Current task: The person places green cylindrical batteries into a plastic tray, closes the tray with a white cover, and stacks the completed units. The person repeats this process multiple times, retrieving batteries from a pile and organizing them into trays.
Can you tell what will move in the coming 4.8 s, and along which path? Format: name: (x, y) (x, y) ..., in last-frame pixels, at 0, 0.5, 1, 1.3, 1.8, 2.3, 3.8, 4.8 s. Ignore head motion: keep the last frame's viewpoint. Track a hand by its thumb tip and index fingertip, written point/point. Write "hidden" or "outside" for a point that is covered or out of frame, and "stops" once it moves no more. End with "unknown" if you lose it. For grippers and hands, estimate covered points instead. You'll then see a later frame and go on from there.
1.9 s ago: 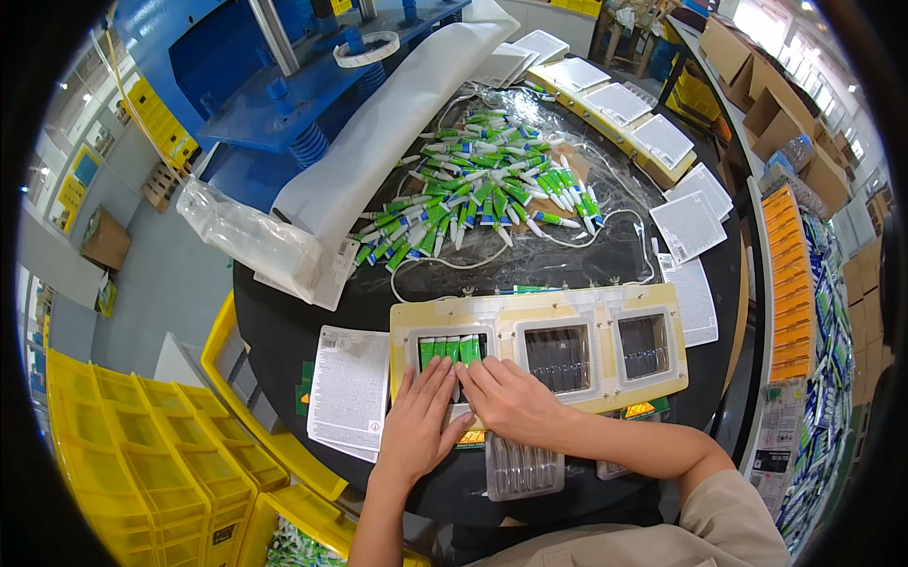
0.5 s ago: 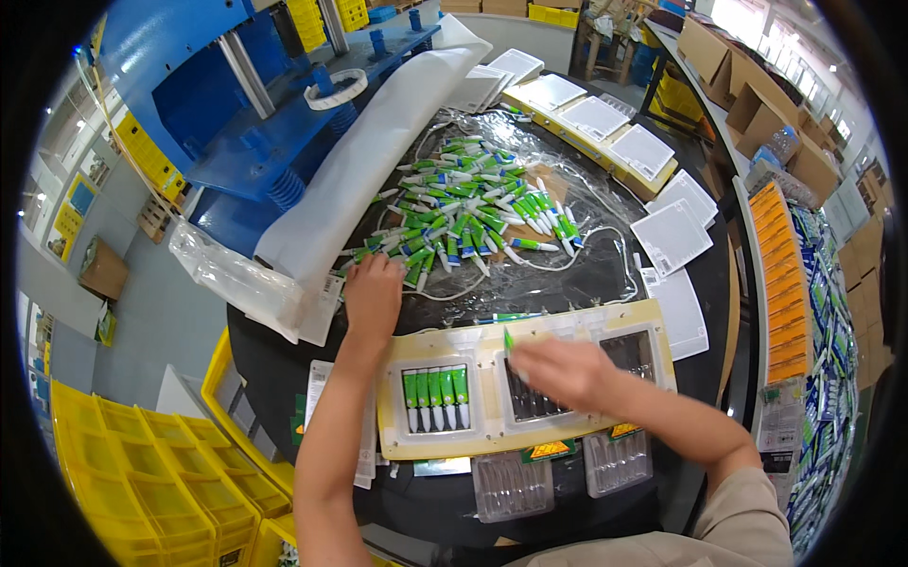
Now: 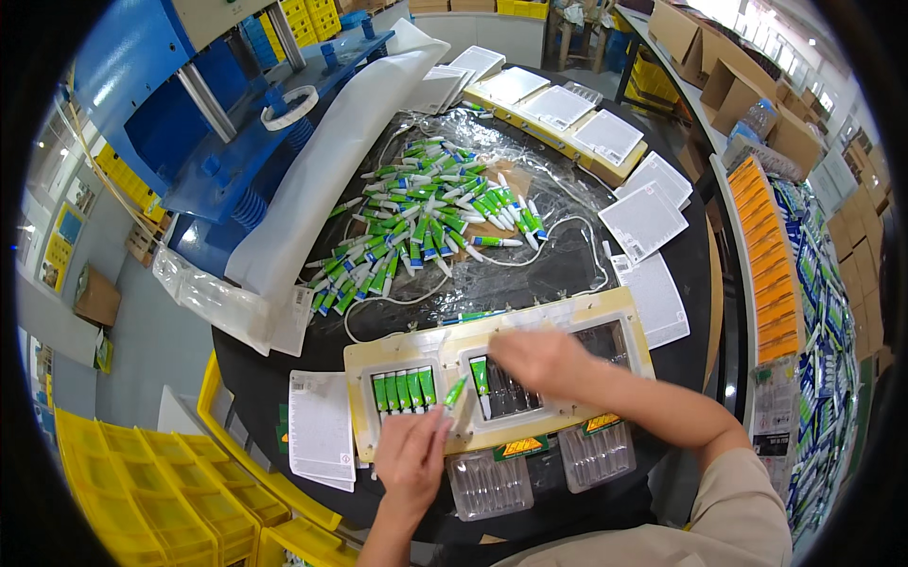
green and white tube: (454, 395) (493, 373) stops
green and white tube: hidden (541, 293) (510, 368) (509, 373) (506, 375) (505, 377) (503, 369) (503, 369)
green and white tube: hidden hidden hidden hidden hidden hidden (547, 359) (522, 358)
left hand: (445, 420)/(438, 404) (496, 415)/(502, 392) (503, 425)/(494, 391) (501, 429)/(491, 392) (501, 431)/(497, 395) (503, 435)/(494, 394) (520, 414)/(520, 388) (515, 425)/(505, 390)
right hand: (507, 354)/(500, 342) (551, 317)/(547, 299) (524, 406)/(518, 389) (526, 404)/(507, 384) (528, 398)/(512, 375) (524, 397)/(507, 375) (562, 396)/(551, 371) (535, 407)/(520, 380)

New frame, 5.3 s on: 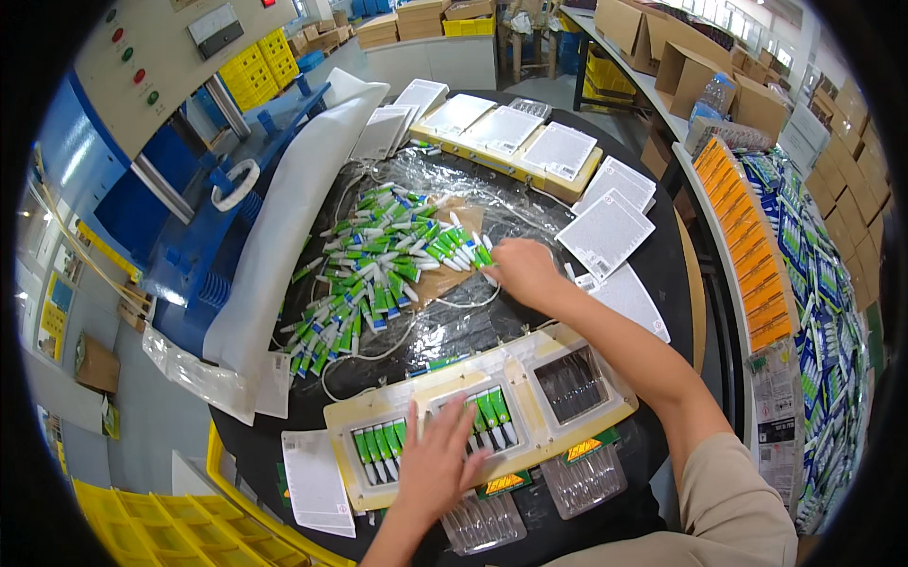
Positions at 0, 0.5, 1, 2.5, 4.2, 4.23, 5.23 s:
green and white tube: (487, 258) (562, 370) (552, 382) (548, 389) stops
green and white tube: hidden hidden (469, 417) (560, 384) stops
green and white tube: hidden hidden hidden hidden (629, 384) (632, 380) (592, 374)
left hand: (483, 445)/(467, 404) (423, 303)/(424, 293) (445, 400)/(442, 386) (554, 446)/(549, 394) (604, 435)/(620, 407) (605, 435)/(619, 401) (497, 458)/(490, 413)
right hand: (485, 278)/(500, 271) (580, 387)/(574, 370) (569, 411)/(568, 391) (568, 413)/(571, 387) (625, 398)/(624, 379) (626, 393)/(627, 372) (641, 350)/(629, 322)

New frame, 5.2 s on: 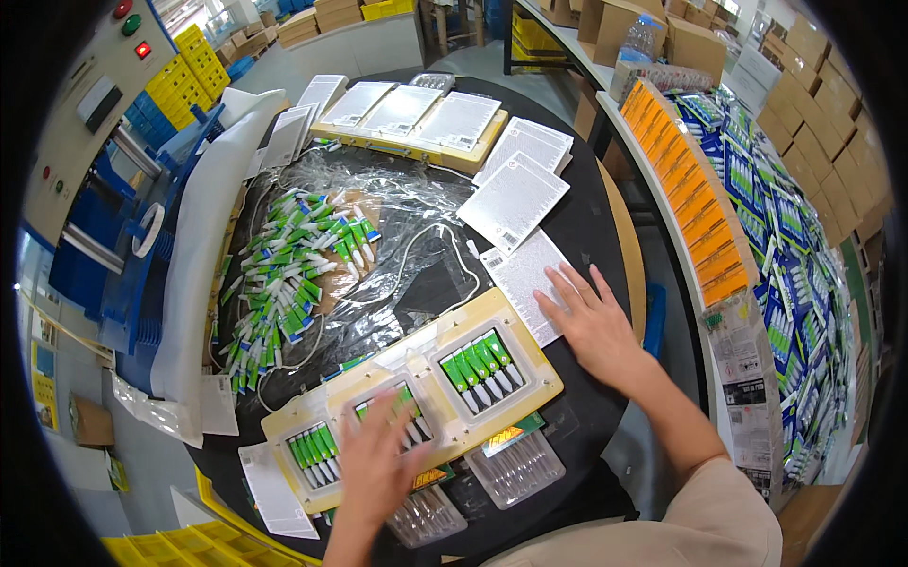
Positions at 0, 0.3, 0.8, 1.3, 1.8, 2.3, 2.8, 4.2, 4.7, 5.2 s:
white backing card: (533, 281) (546, 287) (410, 404) (402, 425) stops
white backing card: (274, 489) (274, 489) (271, 490) (318, 470) stops
white backing card: (512, 200) (512, 200) (512, 200) (512, 200) (523, 205) (508, 328) (495, 368) (487, 376) (337, 109) (337, 109)
left hand: (423, 451)/(405, 409) (335, 539)/(283, 496) (314, 523)/(295, 501) (366, 504)/(357, 481) (401, 500)/(353, 467) (458, 477)/(416, 435) (456, 474)/(413, 433) (461, 468)/(427, 421) (458, 476)/(423, 425) (447, 479)/(405, 427)
right hand: (566, 323)/(546, 294) (583, 326)/(564, 305) (474, 442)/(444, 423) (452, 475)/(422, 459) (550, 214)/(526, 195) (551, 369)/(536, 352) (486, 417)/(485, 401) (533, 421)/(509, 382) (470, 420)/(453, 366) (462, 389)/(436, 349)

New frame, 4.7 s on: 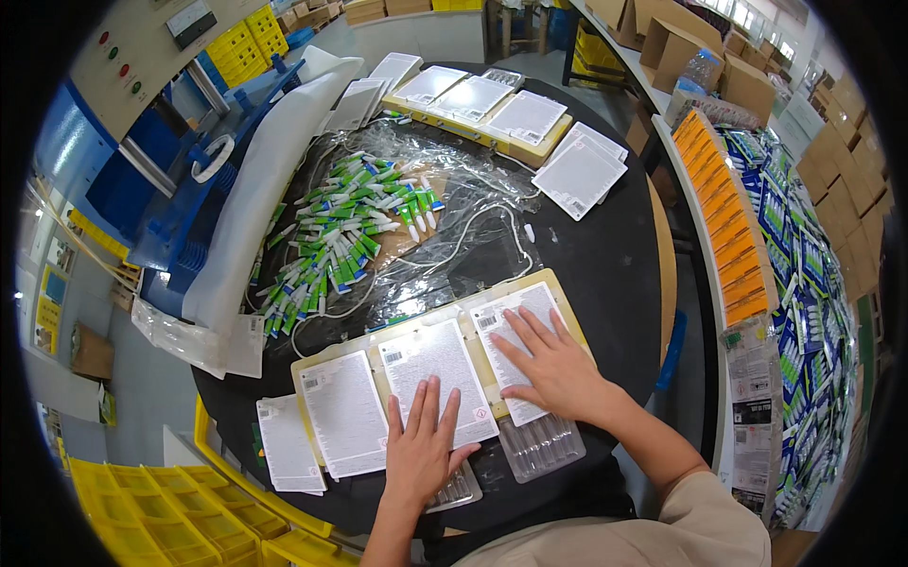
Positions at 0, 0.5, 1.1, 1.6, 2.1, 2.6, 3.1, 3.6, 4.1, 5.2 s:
sealed blister pack: hidden hidden hidden hidden hidden (467, 357) (454, 344) (535, 320) (516, 424) hidden
sealed blister pack: hidden hidden hidden hidden hidden (548, 316) (548, 316) (547, 359) (518, 425) hidden
sealed blister pack: hidden hidden hidden hidden hidden (374, 411) (374, 411) (349, 403) (323, 406) hidden
left hand: (478, 448)/(456, 392) (469, 449)/(439, 390) (400, 458)/(364, 418) (262, 510)/(261, 485) (314, 523)/(325, 503) (271, 473)/(282, 453) (240, 489)/(233, 479) (403, 440)/(395, 416) (335, 453)/(319, 423) (315, 456)/(309, 463)
right hand: (503, 392)/(496, 338) (501, 361)/(484, 318) (671, 258)/(681, 252) (658, 317)/(647, 316) (638, 362)/(629, 355) (466, 441)/(454, 404) (492, 407)/(477, 378) (541, 402)/(543, 368) (588, 413)/(578, 410) (772, 241)/(769, 234)

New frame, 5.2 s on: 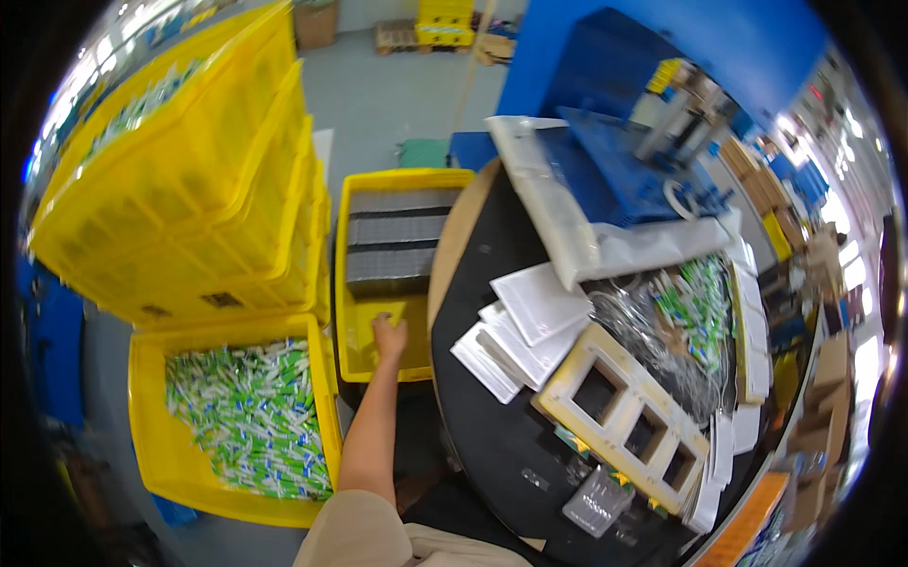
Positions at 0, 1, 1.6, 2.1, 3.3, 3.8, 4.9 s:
stack of clear blister trays: hidden hidden hidden hidden (360, 305) (402, 347) (399, 351)
left hand: (403, 320)/(388, 314) (409, 291)/(397, 277) (499, 271)/(503, 254) (482, 281)/(486, 256) (356, 324)/(343, 287) (410, 380)/(371, 344) (389, 370)/(373, 353)

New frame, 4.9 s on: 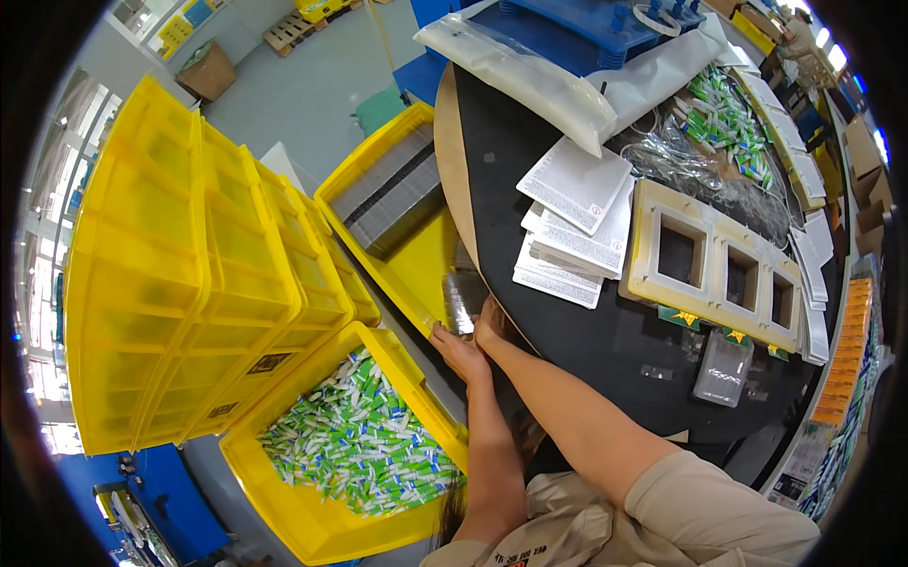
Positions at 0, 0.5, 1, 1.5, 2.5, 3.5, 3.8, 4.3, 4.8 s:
stack of clear blister trays: (463, 301) (462, 302) (446, 288) (460, 357) (621, 370) (670, 361) (665, 354) stops
clear blister tray: (724, 369) (724, 369) (724, 369) (724, 369) (724, 369) (735, 371) (723, 368) (760, 361) (734, 279)
left hand: (463, 325)/(439, 318) (459, 305)/(421, 300) (457, 300)/(419, 278) (435, 340)/(425, 326) (603, 369)/(577, 329) (648, 408)/(655, 395) (634, 403)/(648, 390) (639, 398)/(641, 390) (640, 390)/(644, 384)
right hand: (471, 318)/(486, 302) (467, 325)/(486, 302) (462, 331)/(485, 292) (438, 379)/(476, 312) (692, 406)/(702, 394) (724, 402)/(728, 401) (709, 410)/(712, 403) (749, 386)/(754, 372) (725, 320)/(726, 307)

